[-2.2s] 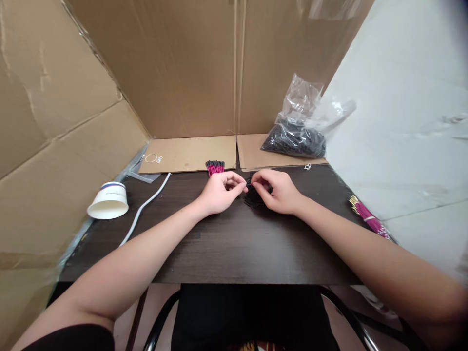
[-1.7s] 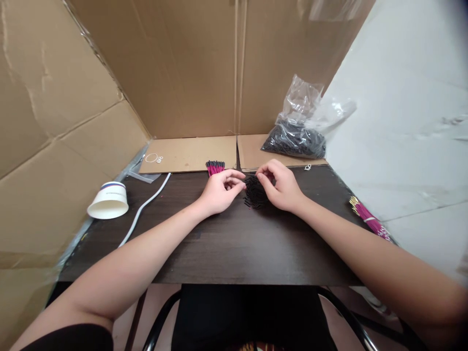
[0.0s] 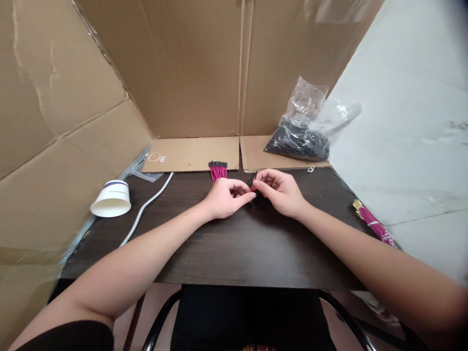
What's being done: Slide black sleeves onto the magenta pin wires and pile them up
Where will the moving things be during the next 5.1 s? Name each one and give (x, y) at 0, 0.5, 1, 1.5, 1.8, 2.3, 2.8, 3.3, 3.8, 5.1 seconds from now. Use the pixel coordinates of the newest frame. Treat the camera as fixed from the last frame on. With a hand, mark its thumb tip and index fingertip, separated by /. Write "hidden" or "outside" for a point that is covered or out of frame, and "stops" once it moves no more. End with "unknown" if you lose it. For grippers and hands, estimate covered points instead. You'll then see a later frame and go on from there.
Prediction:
bundle of magenta wires with gold pins: (373, 222) (373, 222) (373, 222) (373, 222) (373, 222) (373, 222) (369, 217) (363, 217) (306, 231) (308, 230)
single magenta pin wire: (253, 189) (216, 164) hidden hidden hidden hidden hidden hidden hidden hidden
single magenta pin wire: hidden hidden hidden hidden hidden hidden hidden hidden (356, 216) (260, 187)
white rubber band: (373, 223) (373, 223) (373, 223) (373, 223) (373, 223) hidden hidden hidden (304, 227) (305, 228)
left hand: (257, 196)/(253, 197) (217, 176)/(214, 182) (223, 183)/(215, 191) (237, 209)/(230, 209) (240, 207)/(233, 209) (252, 199)/(246, 201) (252, 200)/(249, 199) (251, 201)/(249, 197) (251, 201)/(249, 197) (255, 190)/(253, 195)
right hand: (252, 184)/(256, 185) (251, 199)/(250, 201) (252, 199)/(251, 201) (264, 185)/(264, 184) (274, 182)/(274, 182) (284, 178)/(288, 178) (356, 220)/(369, 221) (355, 215)/(362, 220) (298, 226)/(298, 225) (264, 186)/(260, 188)

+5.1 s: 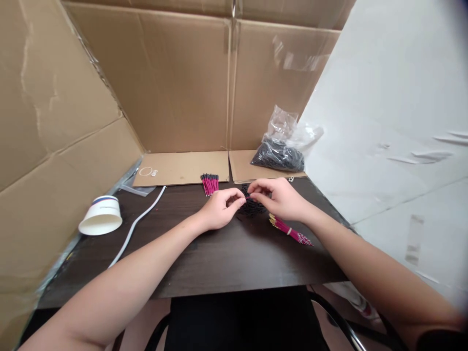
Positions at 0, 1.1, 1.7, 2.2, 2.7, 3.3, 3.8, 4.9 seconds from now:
single magenta pin wire: (250, 196) (246, 202) (247, 204) (246, 201) (247, 205) (254, 196) (254, 199) (253, 200)
small black sleeve: hidden (240, 218) (240, 218) (240, 218) (240, 218) (242, 217) (239, 200) (244, 201)
left hand: (246, 200)/(244, 204) (240, 203)/(237, 209) (240, 203)/(237, 209) (240, 201)/(237, 207) (246, 205)/(243, 211) (241, 217)/(241, 219) (238, 198)/(237, 200) (244, 204)/(245, 202)
right hand: (253, 195)/(251, 197) (254, 202)/(253, 203) (254, 203)/(255, 206) (254, 202)/(255, 205) (251, 207)/(250, 208) (259, 198)/(259, 201) (261, 202)/(262, 204) (260, 202)/(260, 205)

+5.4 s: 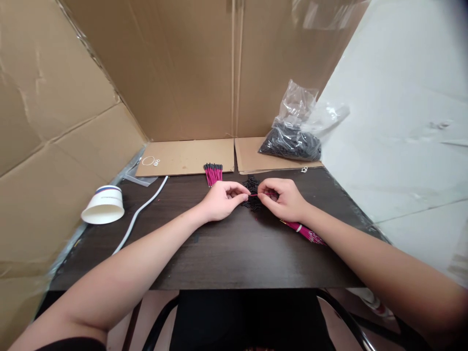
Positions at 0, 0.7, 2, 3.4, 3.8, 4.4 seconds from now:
single magenta pin wire: (255, 195) (254, 194) (255, 192) (268, 186) (265, 186) (256, 181)
small black sleeve: (249, 195) (249, 193) (249, 191) hidden hidden (250, 180)
left hand: (250, 198)/(250, 196) (250, 196)/(249, 194) (249, 192)/(246, 189) (242, 182)/(240, 185) (244, 184)/(241, 186) (252, 187)/(249, 196)
right hand: (261, 196)/(262, 199) (261, 195)/(261, 198) (259, 191)/(261, 196) (261, 187)/(265, 189) (264, 184)/(266, 192) (263, 187)/(259, 186)

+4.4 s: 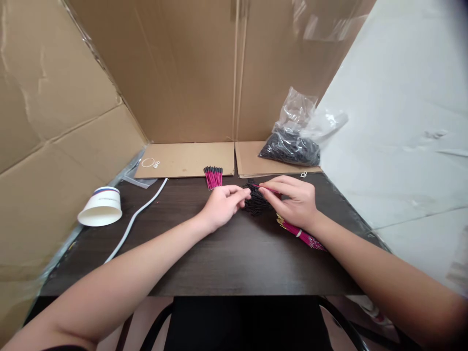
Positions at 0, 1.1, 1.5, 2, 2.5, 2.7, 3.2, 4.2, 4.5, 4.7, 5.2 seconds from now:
bundle of magenta wires with gold pins: (299, 233) (299, 233) (300, 233) (285, 219) (255, 204) (255, 200) (257, 207) (251, 208) (252, 208) (259, 199) (259, 203)
single magenta pin wire: (257, 185) (213, 175) hidden hidden hidden hidden hidden hidden hidden hidden hidden
white rubber band: (299, 233) (299, 233) (286, 224) (270, 213) (256, 204) (252, 202) (252, 208) (253, 208) (255, 207) (261, 198) (265, 203)
small black sleeve: (251, 184) (213, 168) hidden hidden hidden hidden hidden hidden hidden hidden hidden
left hand: (253, 191)/(249, 200) (217, 174)/(213, 182) (217, 174)/(209, 182) (238, 184)/(231, 189) (261, 202)/(259, 204) (258, 198)/(254, 204) (259, 200)/(250, 210) (254, 203)/(246, 212) (254, 200)/(248, 210) (252, 198)/(254, 201) (257, 204)/(256, 209)
right hand: (264, 191)/(260, 190) (267, 204)/(282, 207) (285, 243)/(306, 227) (276, 220)/(286, 222) (256, 198)/(261, 204) (258, 199)/(261, 186) (256, 211)/(254, 203) (259, 212)/(250, 206) (260, 210)/(254, 207) (263, 203)/(257, 202) (260, 209)/(257, 213)

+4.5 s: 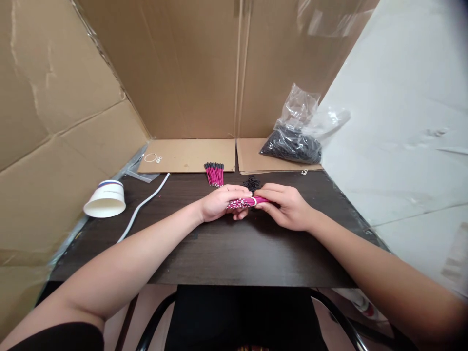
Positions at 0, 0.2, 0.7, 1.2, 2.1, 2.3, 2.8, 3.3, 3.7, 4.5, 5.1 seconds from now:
bundle of magenta wires with gold pins: (252, 202) (258, 193) (258, 198) (258, 199) (270, 189) (272, 188) (272, 191) (282, 179) (288, 170) (270, 186) (256, 215)
white rubber band: (254, 202) (260, 193) (264, 198) (263, 201) (242, 186) (248, 198) (254, 208) (271, 189) (281, 176) (312, 177) (312, 177)
left hand: (253, 195)/(248, 205) (251, 193)/(253, 197) (257, 199)/(255, 204) (261, 198)/(257, 207) (239, 186)/(231, 191) (243, 198)/(243, 200) (256, 215)/(251, 212) (263, 218)/(254, 209) (260, 211)/(253, 207) (244, 181)/(244, 182) (263, 208)/(255, 204)
right hand: (259, 205)/(253, 202) (262, 198)/(257, 197) (259, 204)/(257, 208) (258, 206)/(263, 210) (271, 195)/(280, 199) (272, 193)/(278, 199) (261, 200)/(274, 207) unknown

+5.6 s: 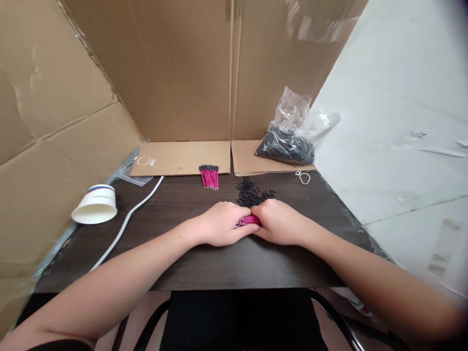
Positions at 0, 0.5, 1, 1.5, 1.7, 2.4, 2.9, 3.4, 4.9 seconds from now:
bundle of magenta wires with gold pins: (251, 220) (256, 213) (255, 215) (251, 228) (255, 220) (260, 204) (277, 197) (264, 216) (269, 209)
left hand: (259, 229)/(246, 228) (254, 219)/(245, 226) (259, 223)/(247, 229) (267, 219)/(247, 235) (266, 219)/(247, 236) (257, 214)/(253, 228) (252, 220)/(251, 221) (243, 212)/(242, 216) (240, 206)/(243, 205)
right hand: (251, 227)/(260, 226) (248, 229)/(260, 219) (247, 236)/(262, 218) (247, 232)/(258, 219) (247, 232)/(257, 217) (243, 201)/(232, 205) (265, 186)/(262, 205) (240, 220)/(260, 234) (246, 218)/(270, 220)

